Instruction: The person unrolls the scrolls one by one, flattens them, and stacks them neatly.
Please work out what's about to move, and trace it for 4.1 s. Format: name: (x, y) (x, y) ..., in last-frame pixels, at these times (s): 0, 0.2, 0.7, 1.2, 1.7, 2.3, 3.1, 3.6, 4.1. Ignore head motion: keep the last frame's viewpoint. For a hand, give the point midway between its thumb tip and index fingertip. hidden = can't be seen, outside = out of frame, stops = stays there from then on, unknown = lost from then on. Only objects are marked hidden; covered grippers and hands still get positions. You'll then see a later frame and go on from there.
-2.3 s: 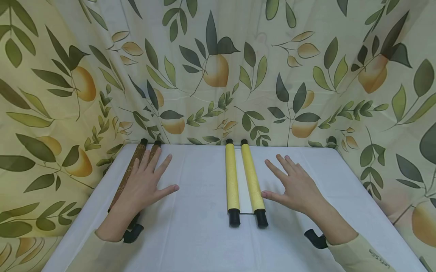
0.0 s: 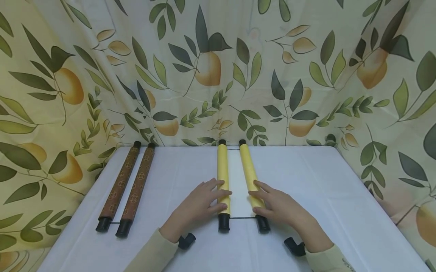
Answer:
left hand: (236, 200) (235, 199) (232, 198) (229, 198) (229, 195) (222, 195) (219, 195) (218, 196) (215, 195)
right hand: (259, 202) (261, 201) (266, 200) (270, 200) (267, 201) (270, 200) (272, 200) (275, 199) (278, 199)

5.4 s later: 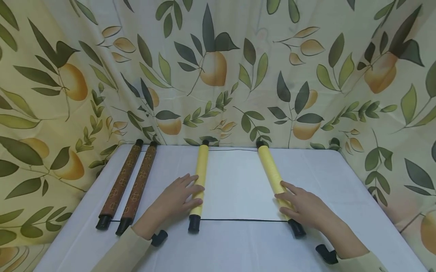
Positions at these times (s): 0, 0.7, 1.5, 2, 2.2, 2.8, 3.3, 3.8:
left hand: (210, 195) (209, 195) (204, 194) (203, 194) (203, 195) (200, 194) stops
right hand: (285, 204) (288, 203) (292, 203) (294, 203) (295, 203) (296, 202) (296, 202) (300, 201)

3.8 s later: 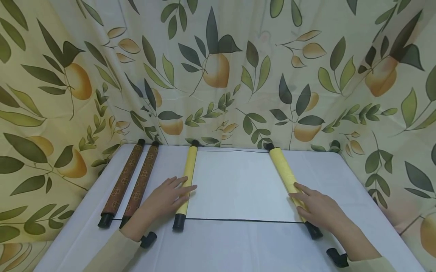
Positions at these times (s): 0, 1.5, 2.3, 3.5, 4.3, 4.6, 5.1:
left hand: (199, 193) (194, 197) (193, 197) (186, 197) (184, 199) (183, 199) (142, 190)
right hand: (300, 202) (305, 203) (309, 200) (316, 202) (322, 203) (314, 201) (242, 192)

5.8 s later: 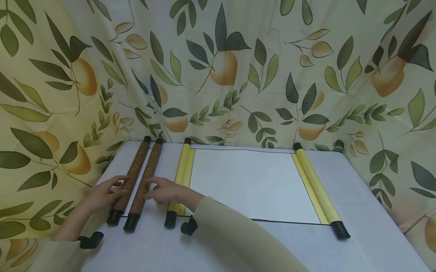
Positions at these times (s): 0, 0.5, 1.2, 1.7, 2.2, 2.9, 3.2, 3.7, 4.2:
brown patterned scroll: (139, 179) (144, 179) (148, 183) (167, 176) (195, 169) (225, 170) (228, 171) (231, 171) (232, 171)
left hand: (135, 183) (144, 184) (152, 183) (172, 184) (201, 176) (230, 172) (232, 173) stops
right hand: (152, 188) (145, 192) (156, 182) (175, 180) (203, 174) (235, 170) (237, 173) (241, 173) (243, 172)

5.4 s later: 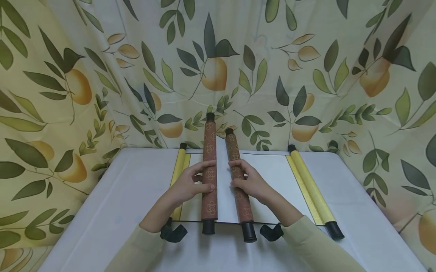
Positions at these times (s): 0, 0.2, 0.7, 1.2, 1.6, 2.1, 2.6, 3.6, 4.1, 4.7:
right hand: (238, 173) (238, 172) (240, 170) (240, 169) (240, 168) (241, 168) (243, 167) (246, 167) stops

